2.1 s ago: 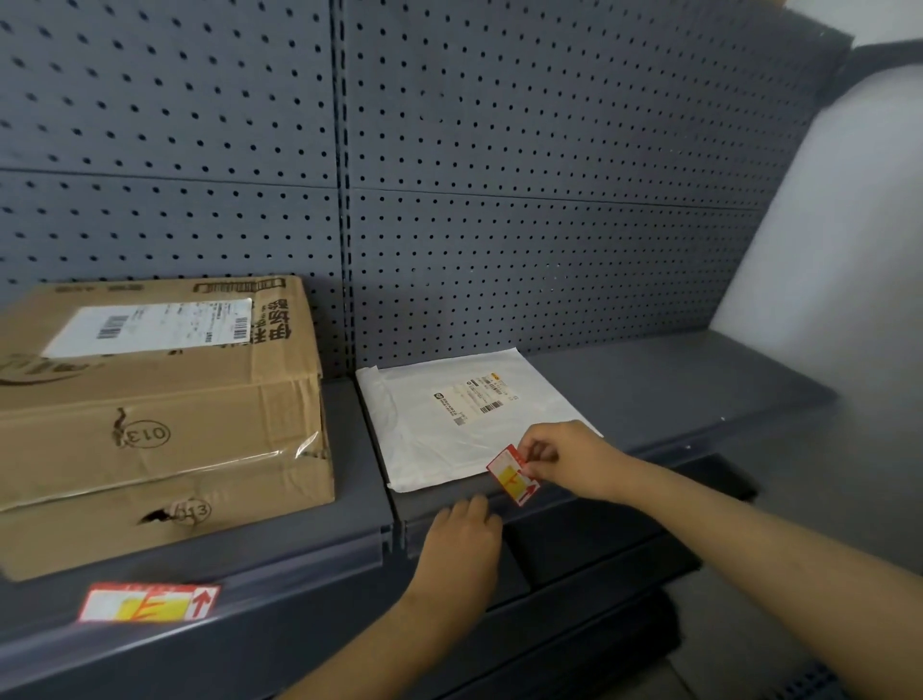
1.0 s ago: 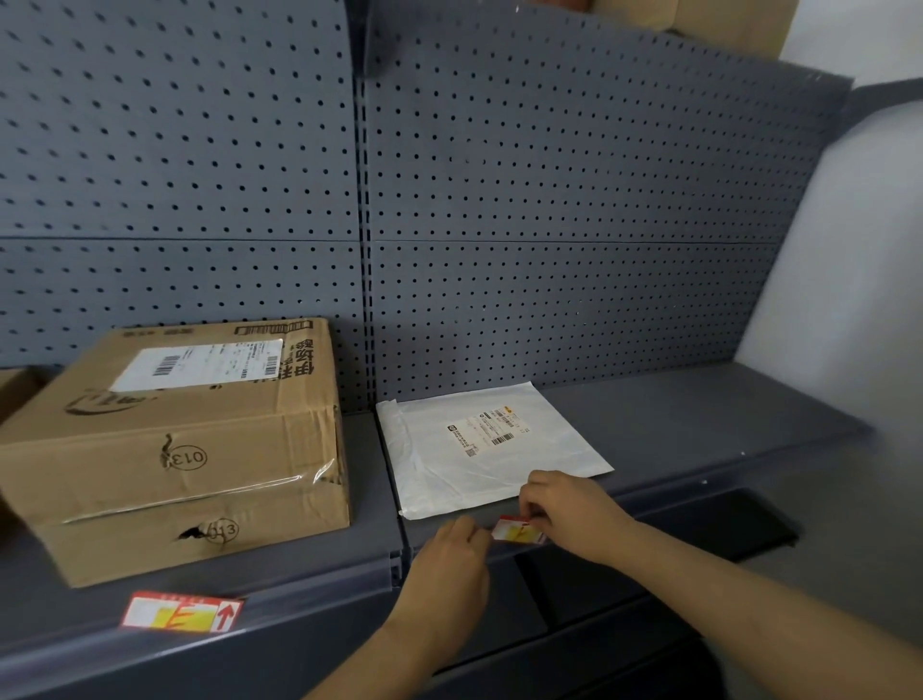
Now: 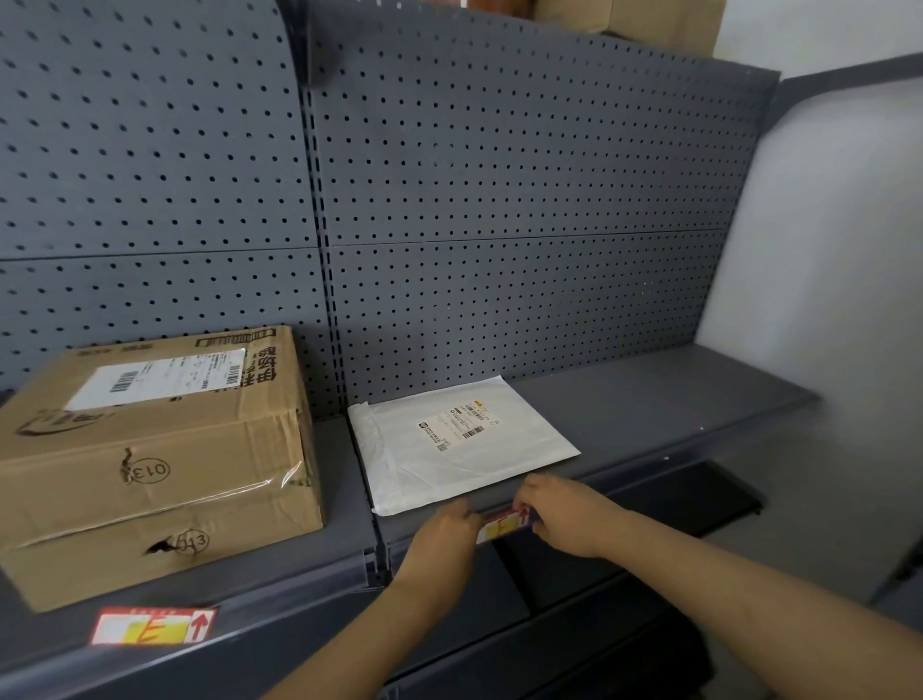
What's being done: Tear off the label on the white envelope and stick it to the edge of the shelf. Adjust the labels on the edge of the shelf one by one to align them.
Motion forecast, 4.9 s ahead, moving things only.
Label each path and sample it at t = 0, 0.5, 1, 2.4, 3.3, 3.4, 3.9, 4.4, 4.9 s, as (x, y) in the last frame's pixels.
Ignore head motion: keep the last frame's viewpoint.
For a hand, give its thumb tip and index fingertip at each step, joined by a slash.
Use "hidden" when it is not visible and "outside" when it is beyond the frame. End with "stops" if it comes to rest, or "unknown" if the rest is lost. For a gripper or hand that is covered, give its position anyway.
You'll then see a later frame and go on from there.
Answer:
red and yellow label E: (153, 626) (153, 626) (153, 626) (204, 631) (227, 620) stops
left hand: (456, 540)/(485, 515) (454, 561)/(485, 508) (261, 587)/(292, 539) (128, 699)/(158, 659) outside outside outside outside outside
right hand: (532, 517)/(515, 502) (544, 525)/(514, 501) (349, 569)/(336, 563) (247, 666)/(216, 646) outside outside outside outside outside

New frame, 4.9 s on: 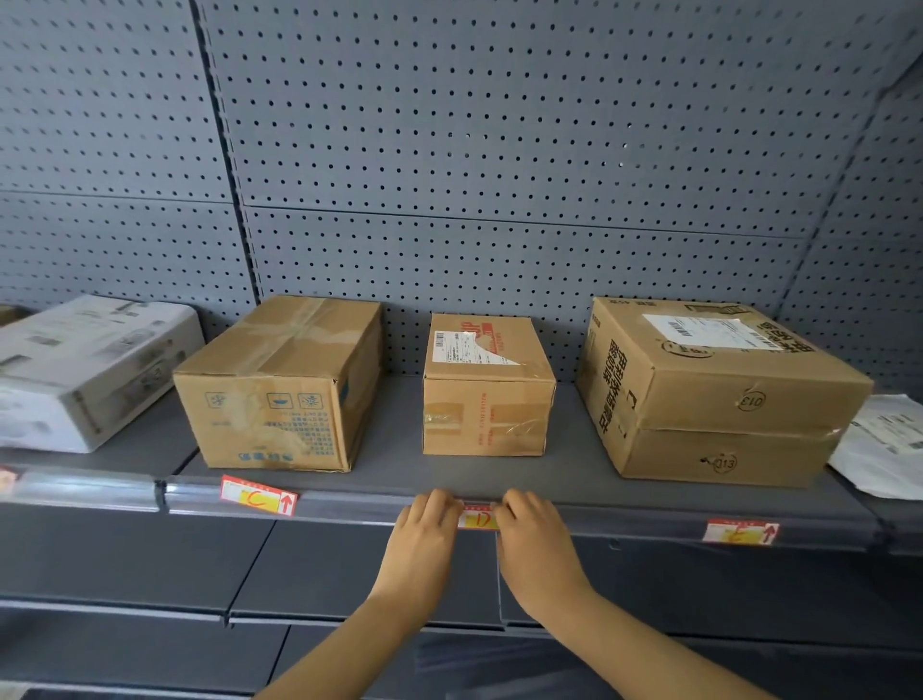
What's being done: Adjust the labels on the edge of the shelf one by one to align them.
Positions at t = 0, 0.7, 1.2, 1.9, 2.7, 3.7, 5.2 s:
red and yellow label B: (6, 481) (6, 481) (6, 481) (6, 481) (6, 481) outside outside
left hand: (431, 579)/(459, 527) (281, 521)/(307, 493) (200, 506)/(214, 498) (210, 537)/(230, 510) (189, 591)/(228, 517) outside outside
right hand: (505, 569)/(494, 539) (385, 533)/(369, 524) (282, 497)/(280, 491) (299, 521)/(283, 510) (274, 596)/(252, 563) outside outside

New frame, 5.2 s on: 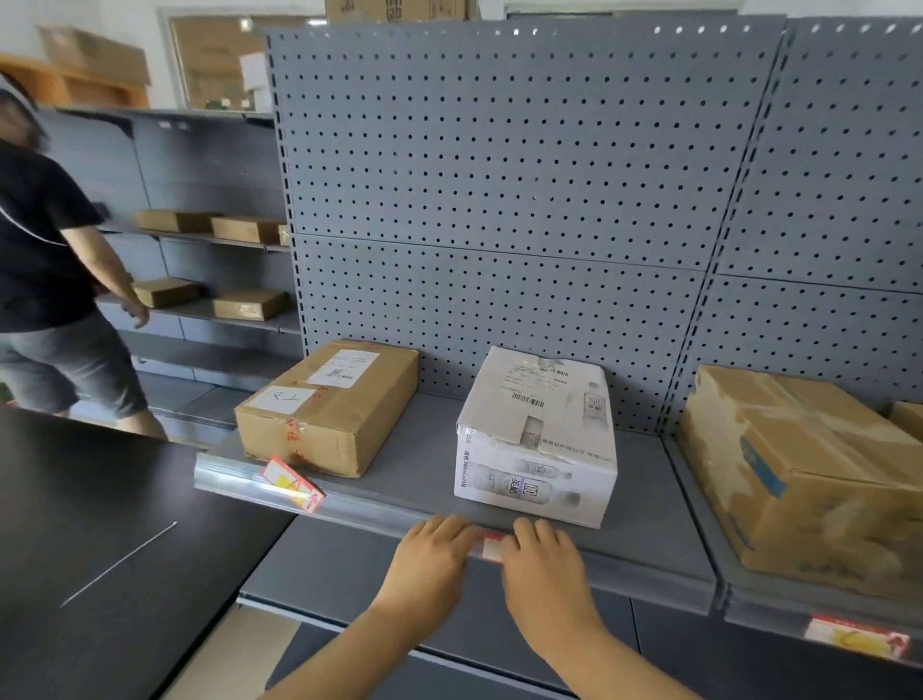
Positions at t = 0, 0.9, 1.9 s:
left hand: (448, 575)/(484, 549) (239, 507)/(265, 492) (246, 515)/(266, 505)
right hand: (527, 607)/(518, 583) (301, 484)/(297, 483) (307, 552)/(295, 521)

